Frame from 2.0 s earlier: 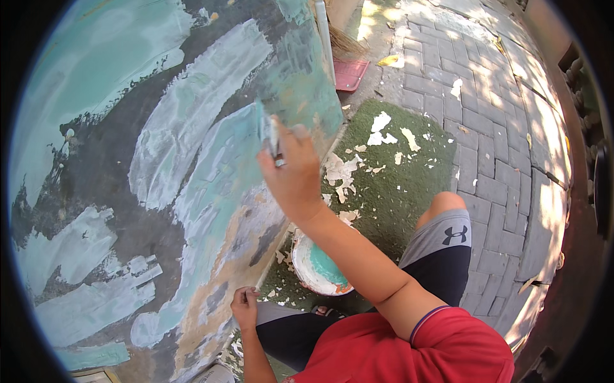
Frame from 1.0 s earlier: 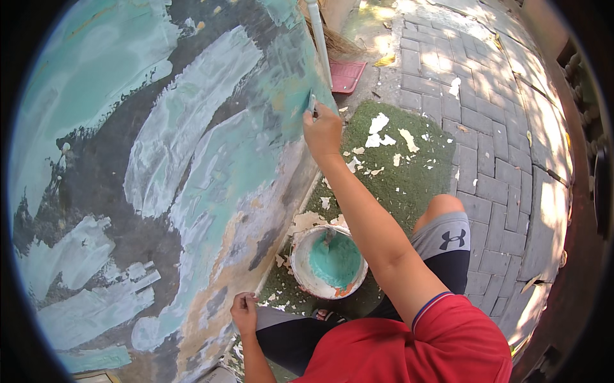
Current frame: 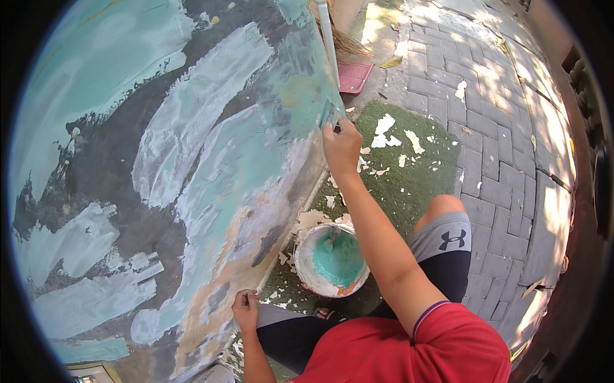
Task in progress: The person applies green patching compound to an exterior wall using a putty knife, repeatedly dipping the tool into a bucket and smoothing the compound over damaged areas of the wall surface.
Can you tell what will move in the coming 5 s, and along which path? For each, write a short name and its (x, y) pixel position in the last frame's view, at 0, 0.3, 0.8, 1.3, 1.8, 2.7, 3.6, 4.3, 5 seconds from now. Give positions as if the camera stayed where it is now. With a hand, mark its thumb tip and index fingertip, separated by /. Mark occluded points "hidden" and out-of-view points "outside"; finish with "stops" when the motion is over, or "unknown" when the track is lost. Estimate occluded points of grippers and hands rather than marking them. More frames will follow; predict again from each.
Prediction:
metal putty knife: (335, 120) (304, 114) (353, 125) (307, 150) (310, 146) (319, 121) (333, 262) (339, 261) (334, 258)
left hand: (250, 293)/(251, 292) (250, 294)/(251, 293) (238, 307)/(239, 304) (239, 315)/(239, 312) (241, 333)/(240, 329) (302, 293)/(297, 282) (268, 286)/(259, 271) (272, 281)/(264, 266) (277, 277)/(269, 264)
right hand: (328, 125)/(331, 121) (297, 121)/(302, 113) (353, 127)/(354, 130) (306, 160)/(306, 158) (309, 156)/(310, 154) (319, 121)/(319, 120) (340, 262)/(340, 262) (346, 257)/(346, 256) (342, 256)/(340, 253)

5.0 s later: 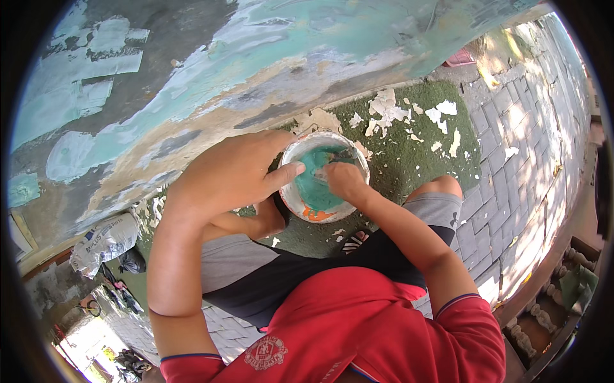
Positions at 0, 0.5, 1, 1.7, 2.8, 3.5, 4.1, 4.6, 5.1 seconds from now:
metal putty knife: (321, 174) (321, 186) (331, 178) (421, 87) (458, 65) (443, 78) (481, 58) (424, 54) (416, 76)
right hand: (330, 178)/(329, 174) (327, 189)/(326, 188) (336, 178)/(339, 172) (424, 89)/(420, 87) (458, 63)/(456, 70) (441, 74)/(444, 81) (486, 58)/(481, 62) (427, 53)/(428, 61) (417, 74)/(421, 79)

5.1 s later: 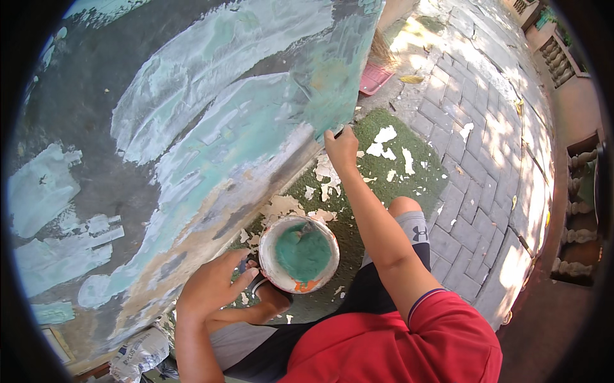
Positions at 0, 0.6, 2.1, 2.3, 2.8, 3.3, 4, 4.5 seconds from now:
metal putty knife: (331, 133) (351, 121) (345, 111) (307, 124) (366, 116) (319, 137) (330, 131) (347, 133)
right hand: (330, 131)/(337, 132) (347, 121)/(352, 123) (341, 108)/(351, 110) (302, 120)/(310, 122) (371, 119)/(376, 122) (320, 137)/(323, 138) (333, 133)/(334, 136) (346, 135)/(349, 139)

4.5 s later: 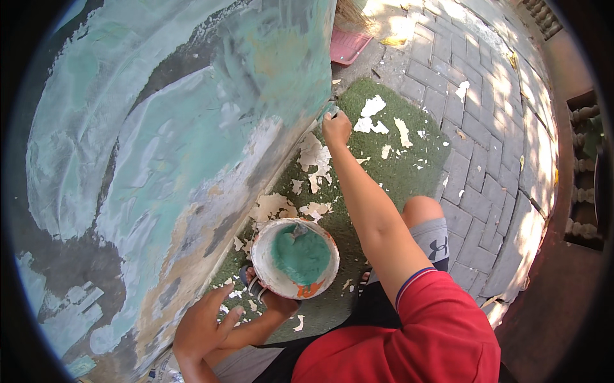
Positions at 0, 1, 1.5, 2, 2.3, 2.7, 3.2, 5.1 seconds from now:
metal putty knife: (329, 112) (346, 93) (346, 38) (314, 97) (318, 19) (363, 21) (297, 187) (310, 253)
left hand: (241, 313)/(229, 289) (243, 309)/(232, 285) (241, 302)/(229, 281) (242, 302)/(229, 279) (240, 294)/(230, 270) (232, 294)/(219, 273) (250, 311)/(245, 304) (261, 263)/(266, 257)
right hand: (328, 115)/(332, 117) (342, 89)/(348, 95) (353, 32)/(354, 42) (310, 93)/(318, 97) (317, 7)/(327, 13) (379, 17)/(383, 23) (306, 181)/(313, 179) (313, 253)/(322, 252)

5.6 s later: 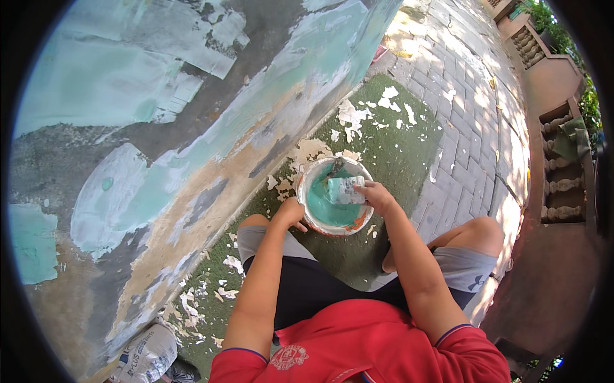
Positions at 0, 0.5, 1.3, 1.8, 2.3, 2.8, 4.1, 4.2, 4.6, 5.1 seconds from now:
metal putty knife: (346, 190) (338, 181) (301, 111) (295, 109) (311, 102) (305, 110) (290, 106) (262, 122) (316, 91) (312, 116)
left hand: (304, 205)/(304, 205) (283, 200)/(279, 197) (257, 202)/(259, 198) (259, 202)/(260, 198) (258, 203)/(259, 200) (256, 204)/(258, 201) (259, 204)/(260, 201) stops
right hand: (353, 185)/(351, 188) (349, 178)/(346, 180) (298, 123)/(301, 121) (290, 125)/(297, 112) (297, 113)/(313, 95) (296, 120)/(305, 115) (282, 112)/(298, 97) (259, 126)/(278, 100) (307, 98)/(323, 83) (301, 129)/(315, 109)

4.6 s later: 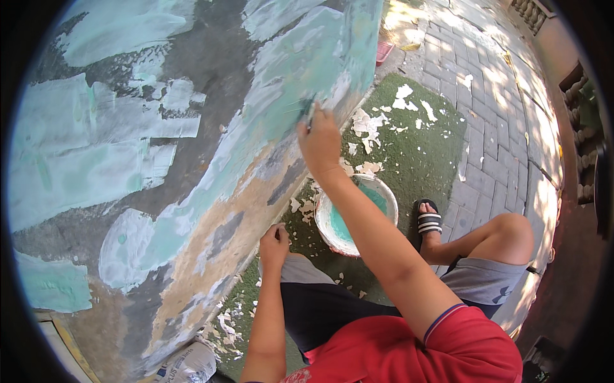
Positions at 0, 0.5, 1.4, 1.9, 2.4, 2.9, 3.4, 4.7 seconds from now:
metal putty knife: (310, 115) (311, 141) (279, 172) (357, 217) (357, 227) (354, 228) (350, 229) (307, 158)
left hand: (281, 229)/(282, 226) (283, 229)/(285, 226) (294, 219)/(293, 216) (306, 208)/(307, 211) (316, 216)/(319, 220) (316, 222)/(321, 225) (314, 225)/(316, 227) (305, 233)/(307, 238)
right hand: (302, 124)/(315, 105) (302, 156)/(313, 134) (276, 190)/(284, 172) (364, 220)/(360, 218) (365, 224)/(364, 224) (363, 226)/(361, 226) (356, 228)/(350, 226) (312, 159)/(311, 157)

